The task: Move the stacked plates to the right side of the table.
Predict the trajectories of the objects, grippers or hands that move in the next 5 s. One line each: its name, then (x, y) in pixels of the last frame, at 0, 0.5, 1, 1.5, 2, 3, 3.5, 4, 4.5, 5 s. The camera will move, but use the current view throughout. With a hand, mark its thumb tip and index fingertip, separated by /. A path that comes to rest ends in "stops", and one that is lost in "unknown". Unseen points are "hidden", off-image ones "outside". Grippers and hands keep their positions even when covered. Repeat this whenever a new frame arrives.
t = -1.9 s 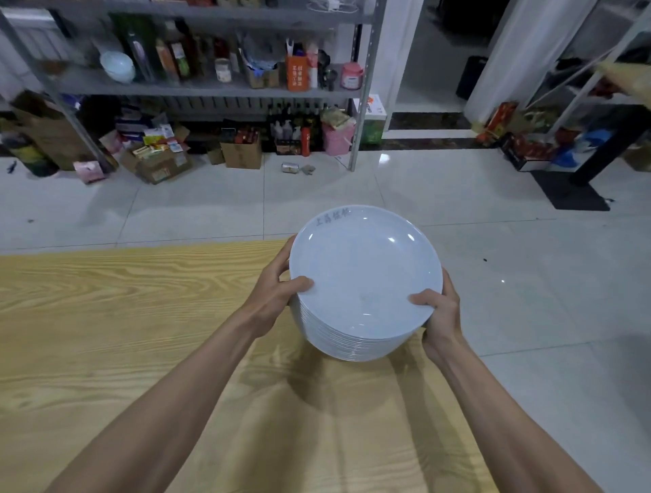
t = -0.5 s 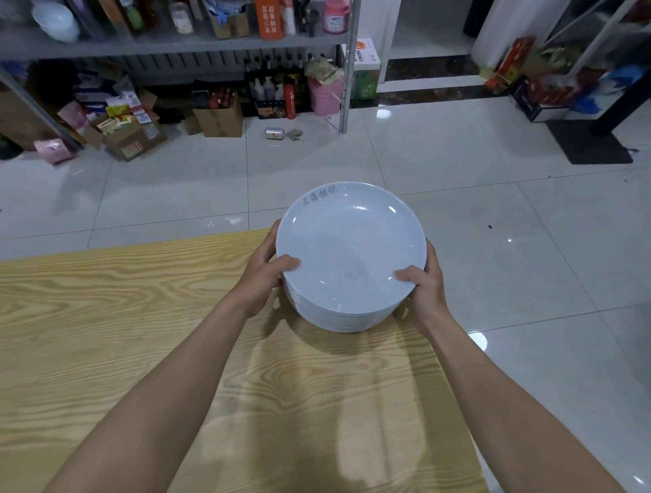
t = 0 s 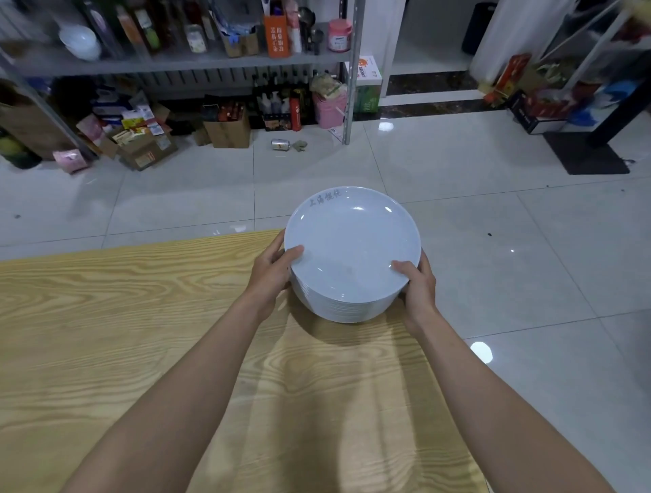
tall stack of large white plates: (351, 252) (361, 242) stops
left hand: (303, 250)/(298, 226) (262, 298)/(252, 265) outside unknown
right hand: (391, 266)/(400, 240) (361, 289)/(379, 263) outside/(48, 430) unknown

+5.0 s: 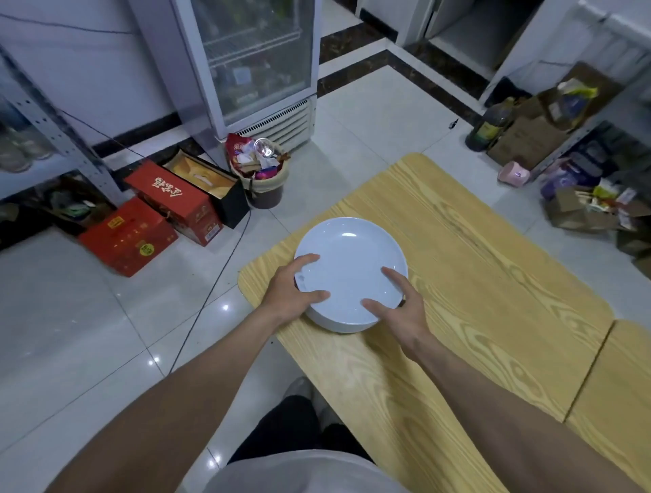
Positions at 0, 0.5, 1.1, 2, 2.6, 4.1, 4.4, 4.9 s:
short stack of white plates: (350, 272) (425, 254) outside outside outside outside outside outside
left hand: (326, 294)/(319, 260) (396, 269)/(396, 229) outside outside outside outside outside outside
right hand: (361, 300)/(380, 268) (436, 287)/(467, 257) outside outside outside outside outside outside

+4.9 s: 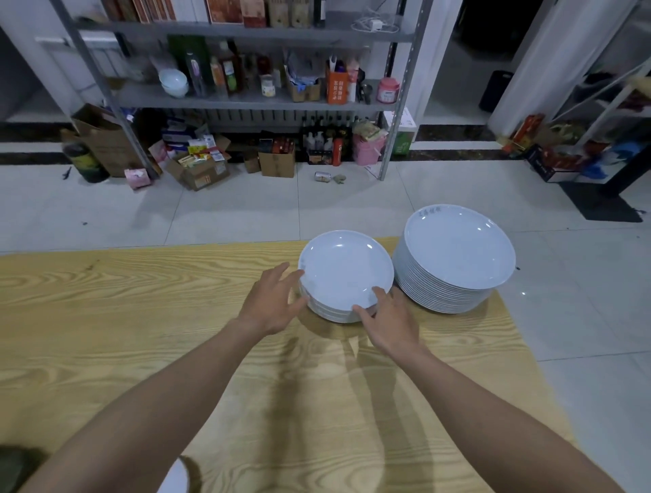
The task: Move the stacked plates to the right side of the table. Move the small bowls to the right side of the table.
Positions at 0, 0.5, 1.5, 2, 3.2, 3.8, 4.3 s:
small green bowl: (12, 468) (12, 468) (12, 468) (12, 468) (21, 460) (123, 364) (200, 300)
small white bowl: (174, 478) (174, 478) (174, 478) (174, 478) (172, 463) (232, 372) (271, 302)
left hand: (306, 294)/(299, 268) (229, 361)/(230, 310) outside outside (1, 488)/outside (109, 386)/(99, 363) (194, 314)/(187, 292)
right hand: (356, 303)/(373, 286) (275, 381)/(302, 326) outside outside outside/(176, 471) (226, 403)/(243, 376) (269, 318)/(279, 301)

